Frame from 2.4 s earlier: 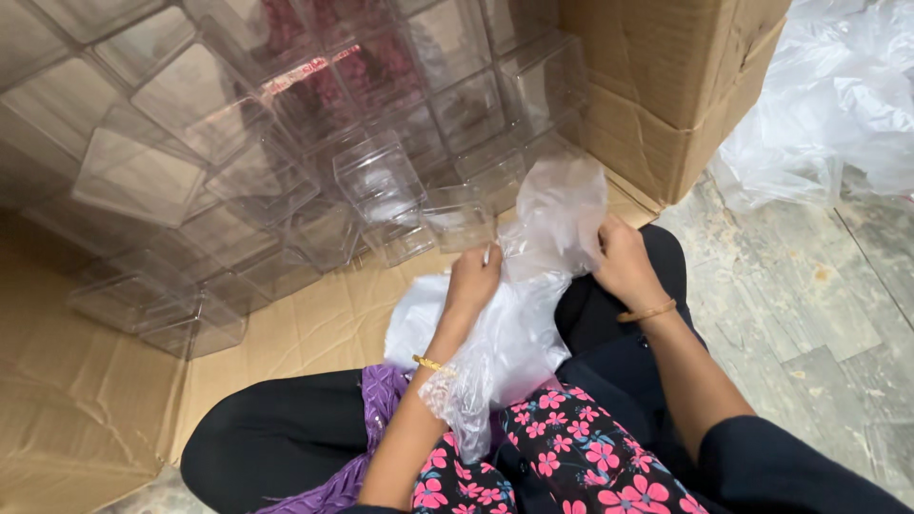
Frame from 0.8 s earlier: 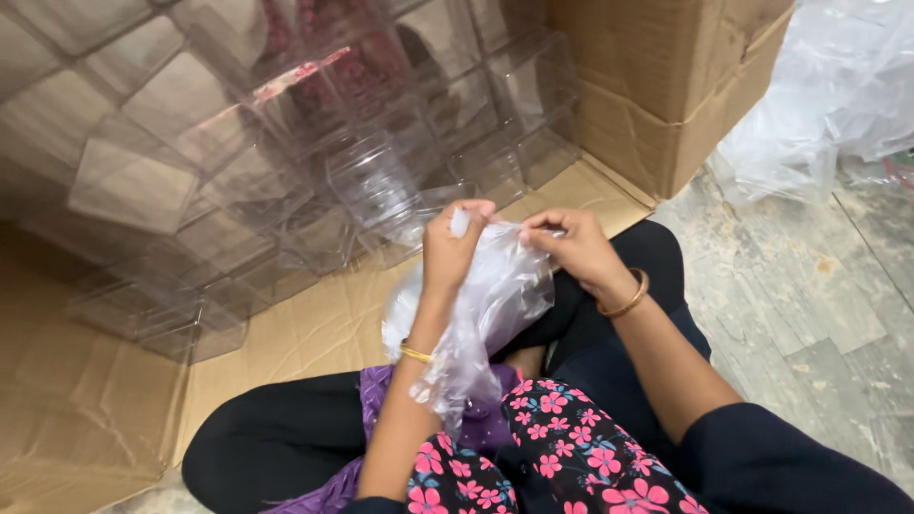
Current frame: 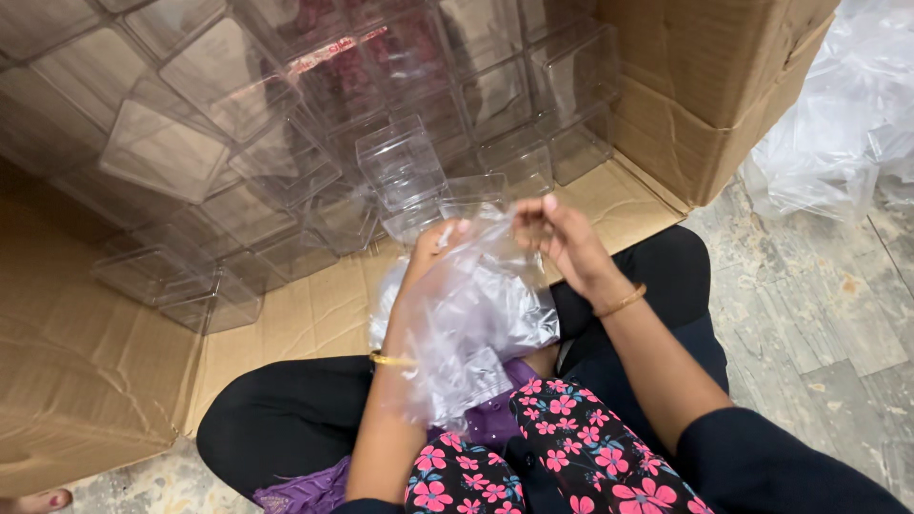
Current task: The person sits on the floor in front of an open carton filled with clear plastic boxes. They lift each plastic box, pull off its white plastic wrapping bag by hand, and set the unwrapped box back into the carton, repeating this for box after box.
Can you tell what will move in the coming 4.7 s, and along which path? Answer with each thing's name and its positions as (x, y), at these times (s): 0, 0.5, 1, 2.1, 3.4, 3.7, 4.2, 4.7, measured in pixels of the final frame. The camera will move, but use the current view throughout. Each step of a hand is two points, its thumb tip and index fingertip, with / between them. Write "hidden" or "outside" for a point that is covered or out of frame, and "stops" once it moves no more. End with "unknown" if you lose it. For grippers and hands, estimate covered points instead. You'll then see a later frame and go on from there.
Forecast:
bundle of white plastic bags: (471, 321) (469, 336) (444, 319) (468, 285) (495, 297) (494, 299) (474, 305) (468, 289)
clear plastic box: (476, 201) (476, 201) (482, 212) (552, 339) hidden hidden hidden hidden
clear plastic box: (517, 168) (517, 168) (517, 168) (517, 168) (517, 168) (517, 168) (517, 168) (526, 196)
thin white plastic bag: (471, 278) (476, 294) (462, 255) (537, 337) hidden hidden hidden hidden
thin white plastic bag: hidden hidden hidden hidden (535, 260) (533, 262) (529, 258) (524, 238)
left hand: (464, 230)/(470, 243) (440, 228)/(450, 245) (453, 224)/(443, 214) (570, 213)/(557, 210) (530, 215)/(534, 204) (523, 225)/(529, 218) (496, 219)/(485, 228) (484, 194)/(488, 179)
right hand: (548, 203)/(516, 214) (531, 244)/(530, 260) (523, 200)/(512, 186) (592, 274)/(567, 266) (574, 228)/(564, 214) (572, 225)/(559, 219) (618, 192)/(602, 196) (578, 206)/(567, 181)

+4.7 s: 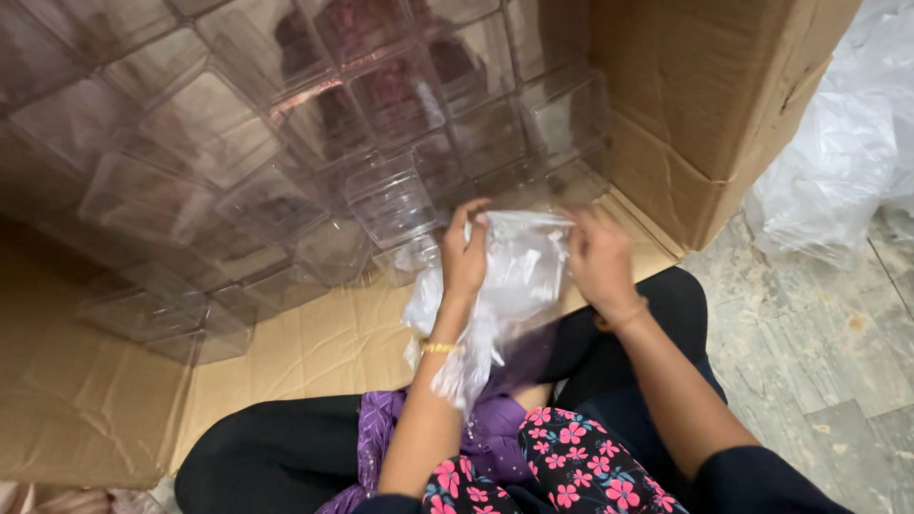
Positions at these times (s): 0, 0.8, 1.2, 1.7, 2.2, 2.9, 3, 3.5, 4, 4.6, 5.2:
bundle of white plastic bags: (464, 314) (478, 346) (507, 320) (522, 315) (509, 323) (499, 255) (495, 264) (480, 287) (524, 286) (519, 282) (520, 291)
clear plastic box: (521, 228) (605, 407) (842, 167) hidden hidden hidden hidden hidden hidden hidden hidden
clear plastic box: (564, 114) (564, 114) (564, 114) (564, 114) (564, 114) (546, 114) (549, 132) (546, 206) (727, 227) hidden hidden
thin white plastic bag: (521, 264) (592, 376) (827, 164) hidden hidden hidden hidden hidden hidden hidden hidden
thin white plastic bag: hidden hidden hidden (562, 283) (557, 283) (545, 171) (545, 174) (542, 221) (710, 234) (827, 192) (827, 192)
left hand: (482, 218)/(486, 202) (582, 254)/(587, 252) (539, 221)/(547, 210) (544, 226)/(560, 212) (521, 217)/(530, 235) (494, 129)/(484, 104) (493, 141)/(494, 111) (496, 175)/(499, 171) (562, 184)/(565, 186) (540, 173)/(552, 188) (538, 213)/(544, 199)
right hand: (576, 233)/(565, 208) (642, 306)/(592, 309) outside/(901, 176) (575, 252)/(567, 239) (600, 226)/(586, 239) (597, 132)/(577, 92) (604, 141)/(597, 106) (583, 178)/(578, 173) (806, 219)/(774, 210) (583, 235)/(591, 198) (588, 223)/(592, 213)

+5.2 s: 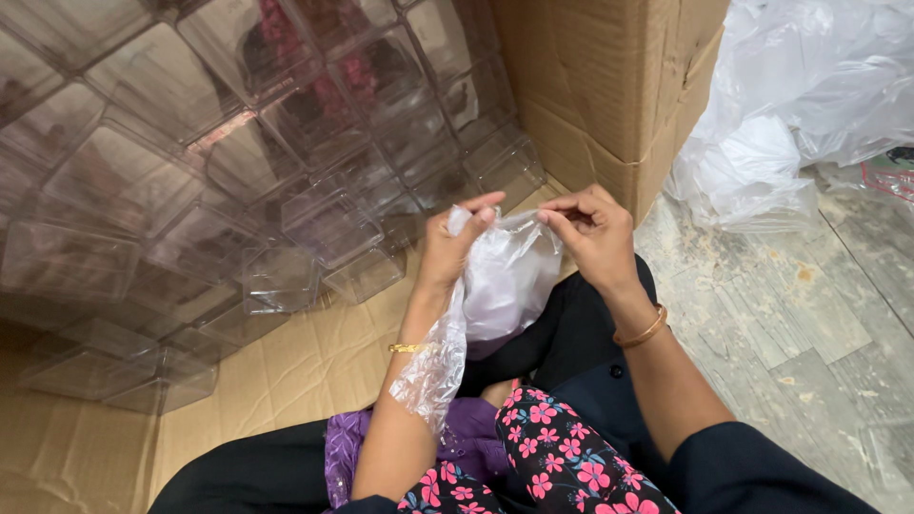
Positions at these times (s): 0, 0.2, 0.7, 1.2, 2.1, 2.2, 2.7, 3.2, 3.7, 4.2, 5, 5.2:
bundle of white plastic bags: (486, 293) (485, 301) (465, 298) (467, 303) (482, 342) (475, 333) (518, 302) (499, 308) (469, 352) (389, 314) (414, 382) (445, 334)
clear plastic box: (504, 166) (504, 166) (504, 166) (518, 236) (622, 336) (604, 380) (758, 149) (778, 123) stops
clear plastic box: (330, 221) (330, 221) (330, 221) (330, 221) (330, 221) (330, 221) (330, 221) (330, 221) (330, 221) (345, 231) (443, 334) (567, 302)
thin white plastic bag: (511, 257) (511, 258) (507, 241) (513, 259) (617, 328) (598, 364) (754, 153) (772, 141) stops
thin white plastic bag: hidden hidden hidden hidden hidden hidden hidden (527, 279) (498, 306) (376, 250) (439, 322) (564, 283)
left hand: (492, 214)/(497, 198) (489, 213)/(501, 206) (474, 201)/(464, 208) (478, 219)/(486, 202) (547, 247)/(552, 253) (564, 234)/(568, 238) (521, 200)/(544, 208) (520, 241)/(519, 224) (443, 262)/(454, 263) (310, 227)/(306, 217) (392, 241)/(400, 249) (448, 238)/(455, 237)
right hand: (541, 216)/(544, 206) (553, 208)/(555, 201) (554, 179)/(549, 179) (579, 204)/(572, 181) (618, 270)/(582, 275) (634, 275)/(576, 295) (802, 183)/(790, 170) (555, 240)/(549, 232) (539, 238)/(535, 259) (391, 183)/(365, 166) (452, 266)/(421, 277) (597, 228)/(557, 224)

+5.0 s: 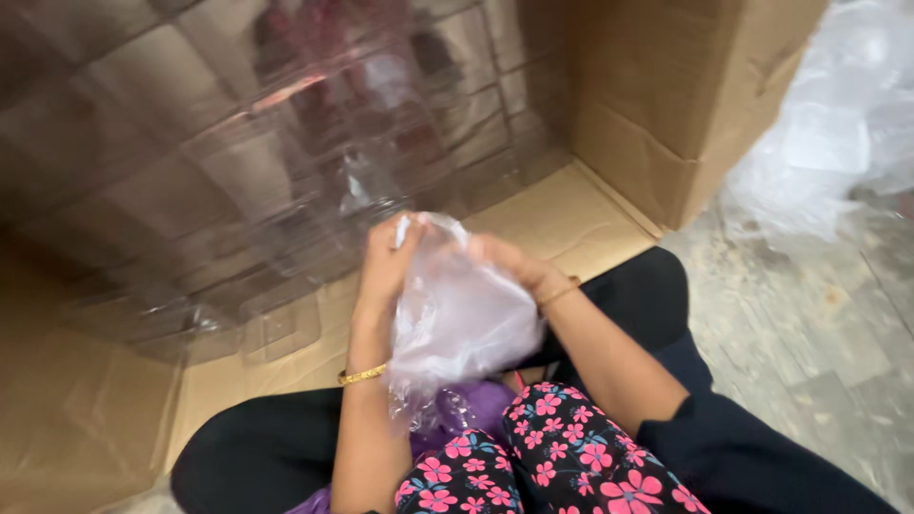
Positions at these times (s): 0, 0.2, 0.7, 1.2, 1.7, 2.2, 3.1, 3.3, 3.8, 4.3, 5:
bundle of white plastic bags: (428, 364) (466, 319) (491, 310) (486, 306) (479, 316) (429, 345) (451, 344) (445, 353) (500, 309) (499, 313) (424, 338)
clear plastic box: (471, 314) (596, 295) (799, 157) hidden hidden hidden hidden hidden hidden hidden hidden
clear plastic box: (396, 243) (396, 243) (396, 243) (396, 243) (396, 243) (396, 243) (498, 260) (509, 361) (889, 118) hidden hidden
thin white plastic bag: (460, 307) (589, 281) (792, 157) hidden hidden hidden hidden hidden hidden hidden hidden
thin white plastic bag: hidden hidden hidden hidden (500, 280) (447, 285) (501, 250) (505, 343) (875, 104) hidden hidden
thin white plastic bag: hidden hidden hidden hidden hidden hidden hidden hidden hidden (522, 278) (453, 280)
left hand: (421, 223)/(427, 233) (478, 225)/(484, 226) (480, 212)/(499, 222) (464, 213)/(482, 229) (484, 238)/(476, 230) (394, 254)/(388, 258) (450, 236)/(452, 233) (497, 216)/(502, 214) (501, 216)/(519, 219) (513, 237)/(512, 225) (394, 242)/(398, 248)
right hand: (480, 252)/(446, 261) (628, 229)/(586, 223) (773, 171)/(787, 148) (530, 237)/(523, 220) (517, 235)/(506, 224) (466, 223)/(460, 221) (522, 215)/(502, 226) (525, 273)/(495, 278) outside (537, 237)/(534, 230) (552, 214)/(540, 232)

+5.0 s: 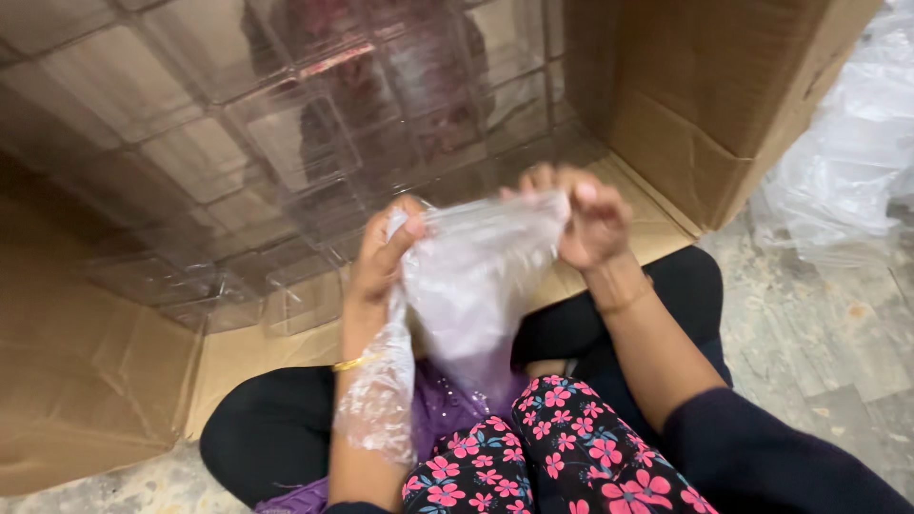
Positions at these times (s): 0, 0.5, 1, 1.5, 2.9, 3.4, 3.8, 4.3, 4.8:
bundle of white plastic bags: (443, 321) (331, 259) (349, 293) (472, 299) (409, 360) (362, 314) (388, 315) (465, 303) (474, 301)
clear plastic box: (297, 140) (298, 132) (349, 192) (749, 170) hidden hidden hidden hidden hidden
clear plastic box: hidden hidden hidden hidden (328, 196) (337, 192) (387, 220) (803, 162) hidden
thin white plastic bag: (478, 264) (324, 186) (356, 205) (735, 167) hidden hidden hidden hidden hidden
thin white plastic bag: hidden hidden hidden hidden (440, 294) (347, 234) (380, 199) (802, 151) hidden
left hand: (418, 223)/(421, 231) (252, 150)/(250, 145) (309, 189)/(306, 173) (470, 200)/(482, 200) (369, 246)/(377, 255) (300, 194)/(294, 183) (349, 214)/(349, 207) (458, 202)/(466, 196) (483, 218)/(493, 208)
right hand: (585, 202)/(571, 219) (363, 105)/(348, 88) (384, 135)/(363, 153) (839, 187)/(810, 164) (516, 211)/(519, 235) (395, 160)/(387, 147) (410, 186)/(396, 186) (873, 200)/(836, 144) (584, 207)/(602, 164)

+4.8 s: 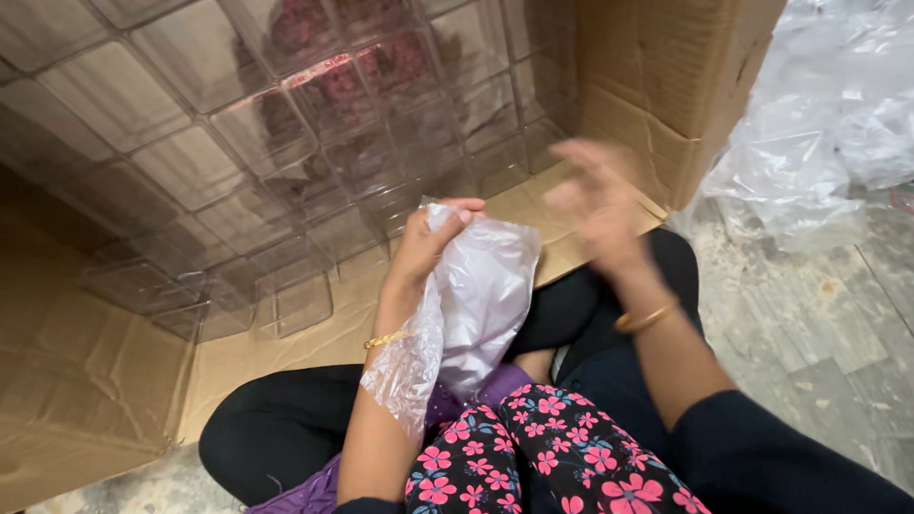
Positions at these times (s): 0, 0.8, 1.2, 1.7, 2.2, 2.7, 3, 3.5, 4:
bundle of white plastic bags: (464, 300) (411, 352) (411, 320) (362, 389) (369, 344) (475, 367) (471, 396) (561, 325) (630, 274)
clear plastic box: (301, 300) (301, 300) (301, 300) (312, 312) (337, 272) (504, 279) (517, 297) (743, 178) hidden
thin white plastic bag: hidden (423, 285) (396, 272) (347, 339) (335, 251) (499, 289) (506, 297) (729, 183) hidden
left hand: (467, 217)/(477, 208) (381, 254)/(380, 263) (362, 255)/(357, 249) (306, 329)/(300, 324) (320, 284)/(301, 291) (457, 244)/(469, 239) (478, 286)/(476, 270) (570, 215)/(584, 211) (572, 150)/(607, 146)
right hand: (563, 198)/(576, 156) (482, 211)/(468, 205) (428, 229)/(403, 205) (354, 306)/(345, 279) (383, 272)/(367, 252) (545, 236)/(536, 240) (541, 281)/(550, 263) (851, 168)/(815, 159) (706, 270)/(672, 188)

